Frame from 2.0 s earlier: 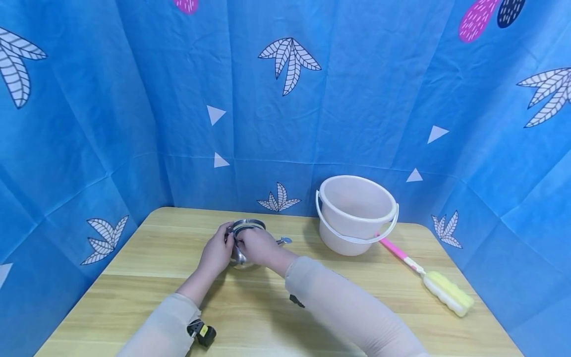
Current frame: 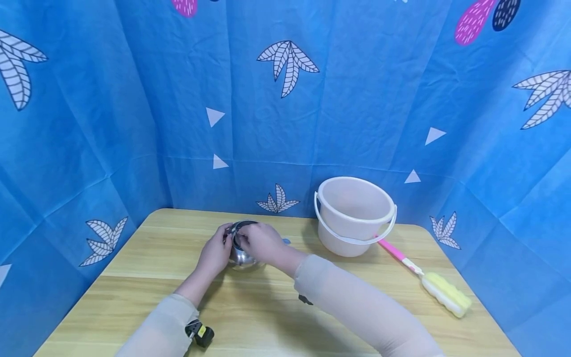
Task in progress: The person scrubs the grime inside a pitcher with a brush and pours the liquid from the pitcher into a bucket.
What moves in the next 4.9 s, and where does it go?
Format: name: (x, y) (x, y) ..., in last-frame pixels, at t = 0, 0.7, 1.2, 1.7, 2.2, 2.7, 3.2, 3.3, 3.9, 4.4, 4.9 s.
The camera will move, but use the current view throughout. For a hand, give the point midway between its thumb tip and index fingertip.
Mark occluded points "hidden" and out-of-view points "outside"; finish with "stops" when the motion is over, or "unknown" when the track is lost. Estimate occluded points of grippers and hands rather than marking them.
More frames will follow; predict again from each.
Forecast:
round metal strainer basket: hidden (248, 234) (250, 238) (254, 246) (258, 254) (265, 260) (271, 264) (272, 266) (281, 272) (289, 278) (298, 286)
right hand: (236, 243) (238, 250) (243, 256) (244, 265) (248, 273) (256, 278) (264, 284) (267, 284) (275, 290) (286, 298) (297, 306)

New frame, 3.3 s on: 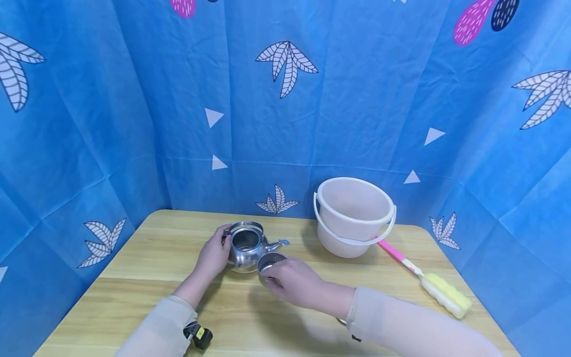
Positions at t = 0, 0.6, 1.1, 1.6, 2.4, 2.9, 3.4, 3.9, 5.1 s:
round metal strainer basket: (271, 267) (280, 273) (288, 279) (297, 287) (303, 295) (307, 299) (308, 300) (311, 302) (311, 304)
right hand: (266, 286) (274, 291) (286, 299) (296, 308) (305, 315) (310, 318) (310, 321) stops

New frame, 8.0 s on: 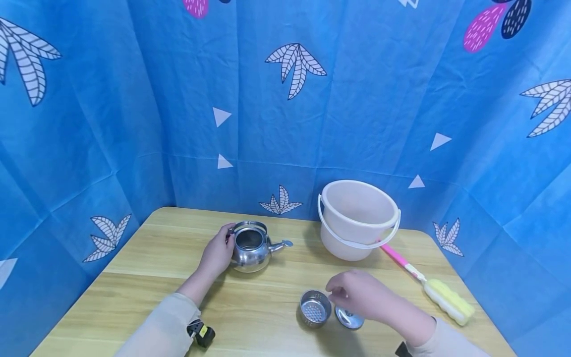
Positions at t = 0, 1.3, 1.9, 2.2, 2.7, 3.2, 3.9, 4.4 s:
right hand: (332, 302) (356, 279) (367, 272) (373, 268) (381, 262) (386, 261) (392, 260) (395, 261)

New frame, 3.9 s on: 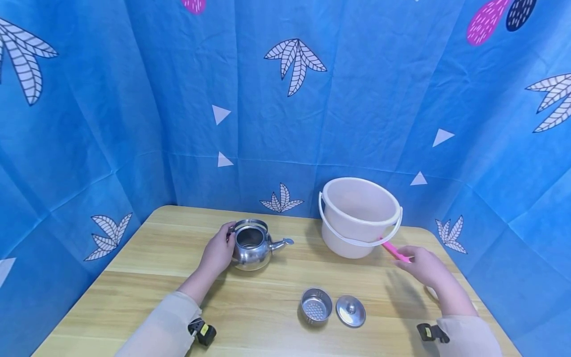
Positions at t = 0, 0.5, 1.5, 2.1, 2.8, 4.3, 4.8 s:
right hand: (393, 258) (397, 259) (402, 259) (403, 263) (404, 265) unknown

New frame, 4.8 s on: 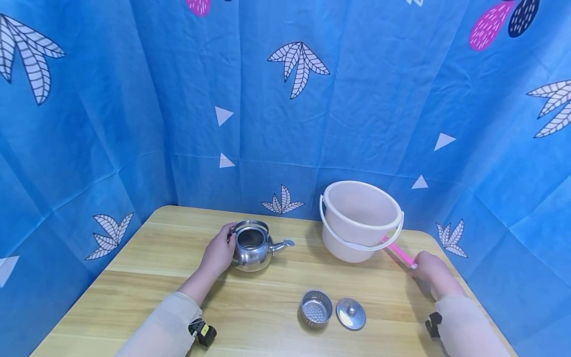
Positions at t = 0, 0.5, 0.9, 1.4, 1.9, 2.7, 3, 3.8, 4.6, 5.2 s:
yellow sponge brush with pink handle: (428, 278) (431, 273) (436, 266) (440, 257) (437, 249) (428, 240) (423, 236) (402, 225) (376, 223) (363, 221)
right hand: (411, 273) (418, 267) (423, 260) (428, 251) (428, 242) (420, 231) (414, 227) (395, 218) (369, 218) (354, 217)

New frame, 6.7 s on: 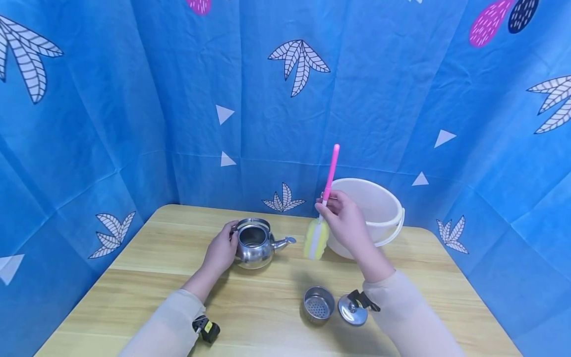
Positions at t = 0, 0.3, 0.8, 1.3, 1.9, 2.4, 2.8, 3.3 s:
yellow sponge brush with pink handle: (324, 205) (317, 202) (309, 199) (297, 198) (285, 198) (279, 199) (275, 203) (272, 208)
right hand: (315, 202) (309, 199) (300, 194) (288, 193) (276, 193) (271, 194) (268, 197) (264, 202)

